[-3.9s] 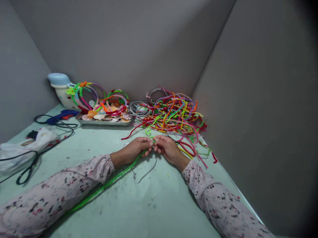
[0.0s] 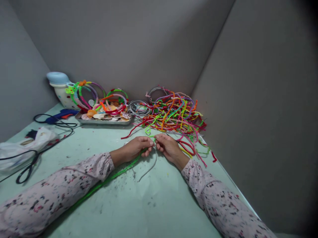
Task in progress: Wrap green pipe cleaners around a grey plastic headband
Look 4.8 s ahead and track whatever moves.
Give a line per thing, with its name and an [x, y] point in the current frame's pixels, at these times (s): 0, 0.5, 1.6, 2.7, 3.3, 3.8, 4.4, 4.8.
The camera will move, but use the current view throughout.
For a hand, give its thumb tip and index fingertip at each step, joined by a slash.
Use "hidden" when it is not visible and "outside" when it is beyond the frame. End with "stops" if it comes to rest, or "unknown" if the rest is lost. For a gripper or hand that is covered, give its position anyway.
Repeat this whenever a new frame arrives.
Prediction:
long green pipe cleaner: [119, 173] [120, 169] [120, 169] [131, 161] [139, 156] [147, 150] [151, 148] [156, 147]
left hand: [155, 144]/[153, 147] [155, 142]/[152, 144] [154, 142]/[152, 144] [154, 141]/[155, 147] [155, 140]/[157, 147] [155, 144]/[158, 151] [155, 140]/[159, 150] [157, 147]/[157, 154]
right hand: [156, 137]/[155, 139] [158, 135]/[157, 138] [156, 136]/[157, 141] [166, 129]/[164, 132] [169, 128]/[170, 131] [176, 125]/[177, 128] [178, 124]/[180, 127] [182, 123]/[184, 125]

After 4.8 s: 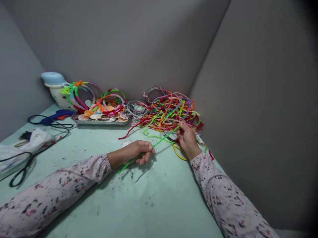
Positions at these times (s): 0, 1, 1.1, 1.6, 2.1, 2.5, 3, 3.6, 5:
long green pipe cleaner: [153, 147] [161, 140] [163, 139] [167, 138] [173, 136] [176, 137] [176, 137] [163, 118] [176, 125]
left hand: [154, 147]/[154, 154] [154, 145]/[157, 153] [154, 147]/[156, 154] [155, 149]/[158, 156] [154, 151]/[157, 158] [153, 157]/[157, 161] [151, 157]/[154, 165] [149, 143]/[154, 145] [151, 145]/[153, 148]
right hand: [179, 123]/[181, 124] [189, 120]/[189, 123] [191, 119]/[191, 123] [196, 118]/[196, 121] [201, 117]/[200, 120] [203, 117]/[201, 120] [203, 118]/[202, 120] [196, 114]/[190, 118] [153, 138]/[155, 144]

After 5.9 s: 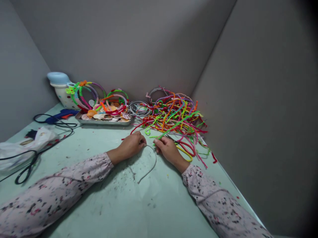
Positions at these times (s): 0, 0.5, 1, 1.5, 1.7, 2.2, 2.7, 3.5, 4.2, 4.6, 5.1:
long green pipe cleaner: [177, 126] [181, 125] [185, 131] [190, 132] [190, 131] [191, 131] [187, 125] [193, 123] [193, 127] [187, 127] [191, 130]
left hand: [146, 144]/[146, 145] [147, 136]/[149, 133] [150, 137]/[150, 140] [154, 140]/[152, 145] [152, 140]/[152, 146] [154, 143]/[151, 146] [153, 142]/[153, 147] [153, 142]/[152, 146] [154, 142]/[152, 146] stops

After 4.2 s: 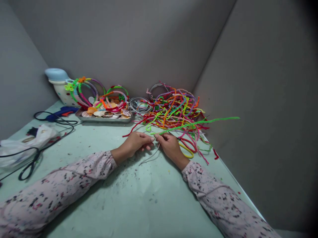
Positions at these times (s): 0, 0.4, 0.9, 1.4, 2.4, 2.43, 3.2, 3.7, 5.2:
grey plastic headband: [158, 145] [158, 145] [158, 144] [159, 143] [173, 131] [174, 130] [155, 112] [147, 123] [147, 125]
long green pipe cleaner: [195, 123] [189, 123] [193, 126] [185, 123] [202, 121] [203, 121] [182, 106] [190, 124] [167, 137]
left hand: [155, 139]/[153, 143] [157, 140]/[152, 144] [157, 138]/[153, 144] [153, 133]/[154, 142] [149, 133]/[148, 136] [150, 135]/[149, 138] [144, 121]/[146, 125] [143, 117]/[145, 121] [145, 120]/[146, 124]
right hand: [156, 135]/[157, 142] [156, 135]/[158, 143] [156, 135]/[157, 142] [157, 135]/[157, 142] [174, 120]/[171, 127] [175, 119]/[172, 126] [165, 103]/[162, 107] [150, 119]/[150, 120] [149, 123]/[147, 121]

